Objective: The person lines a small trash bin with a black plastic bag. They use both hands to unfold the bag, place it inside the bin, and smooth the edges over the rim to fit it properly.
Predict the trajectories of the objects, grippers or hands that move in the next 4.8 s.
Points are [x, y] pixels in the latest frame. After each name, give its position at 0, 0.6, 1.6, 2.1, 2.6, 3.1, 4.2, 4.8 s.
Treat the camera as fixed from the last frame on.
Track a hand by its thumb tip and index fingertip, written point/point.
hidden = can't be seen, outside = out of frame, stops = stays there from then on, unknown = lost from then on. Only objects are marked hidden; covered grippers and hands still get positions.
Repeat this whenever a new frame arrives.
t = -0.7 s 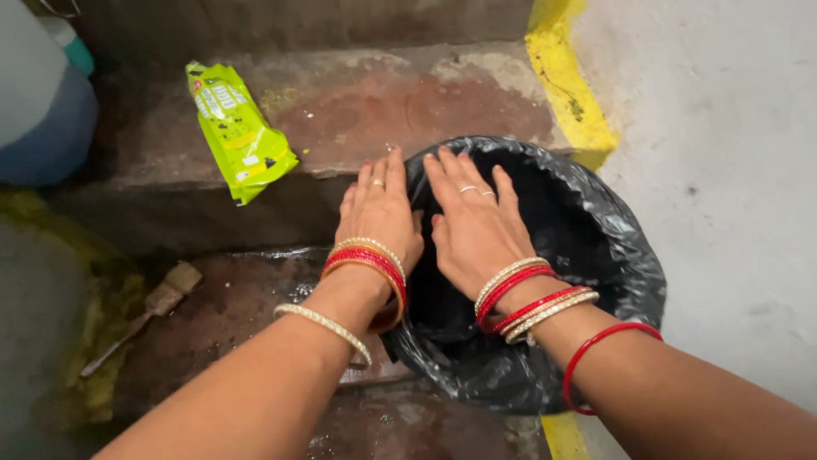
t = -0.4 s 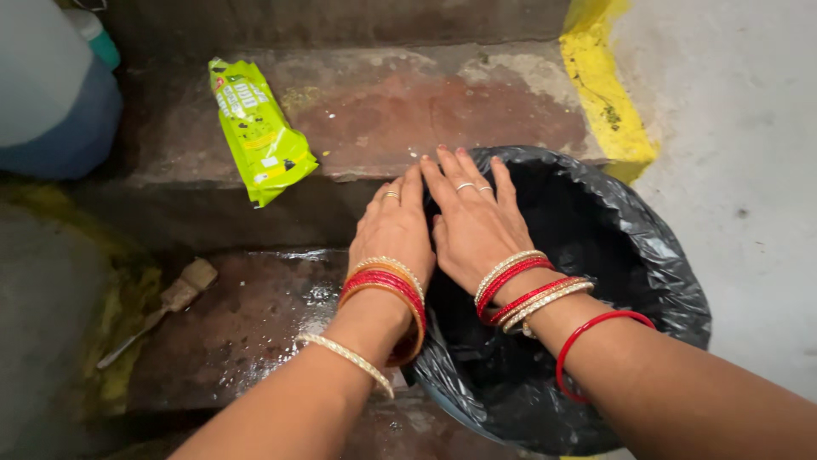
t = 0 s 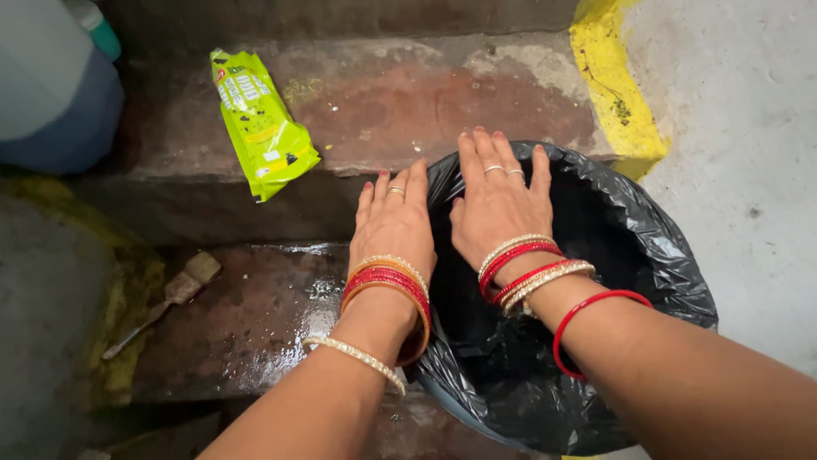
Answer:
small trash bin lined with a black plastic bag: [562, 296] [560, 297] [526, 289] [532, 303] [544, 313] [546, 322] [553, 334] [564, 339]
left hand: [414, 237]/[415, 162] [417, 240]/[417, 163] [496, 275]/[434, 206] [488, 305]/[414, 242] [489, 305]/[417, 243] [514, 322]/[409, 280] [505, 311]/[407, 276] [508, 325]/[402, 297]
right hand: [461, 205]/[470, 134] [519, 220]/[575, 144] [579, 300]/[679, 232] [591, 346]/[694, 269] [576, 339]/[710, 283] [576, 332]/[698, 284] [533, 421]/[565, 333] [556, 409]/[572, 326]

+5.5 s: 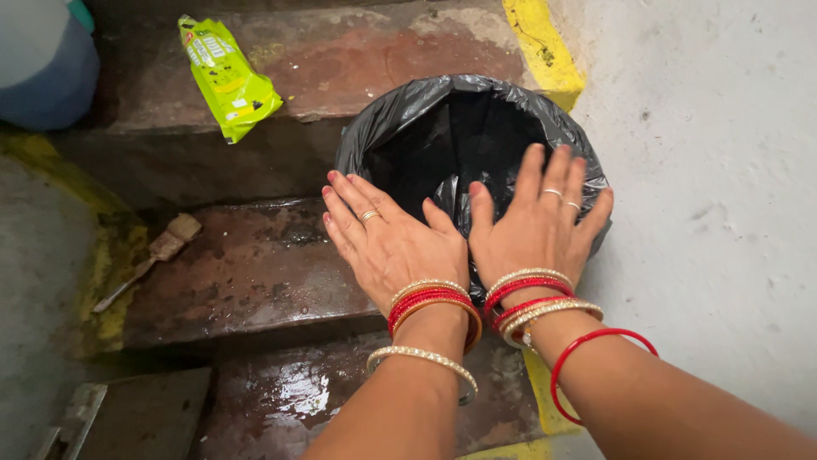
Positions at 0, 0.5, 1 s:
left hand: [426, 200]/[343, 174] [417, 206]/[330, 173] [451, 195]/[423, 160]
right hand: [479, 190]/[543, 147] [515, 192]/[588, 163] [490, 194]/[517, 162]

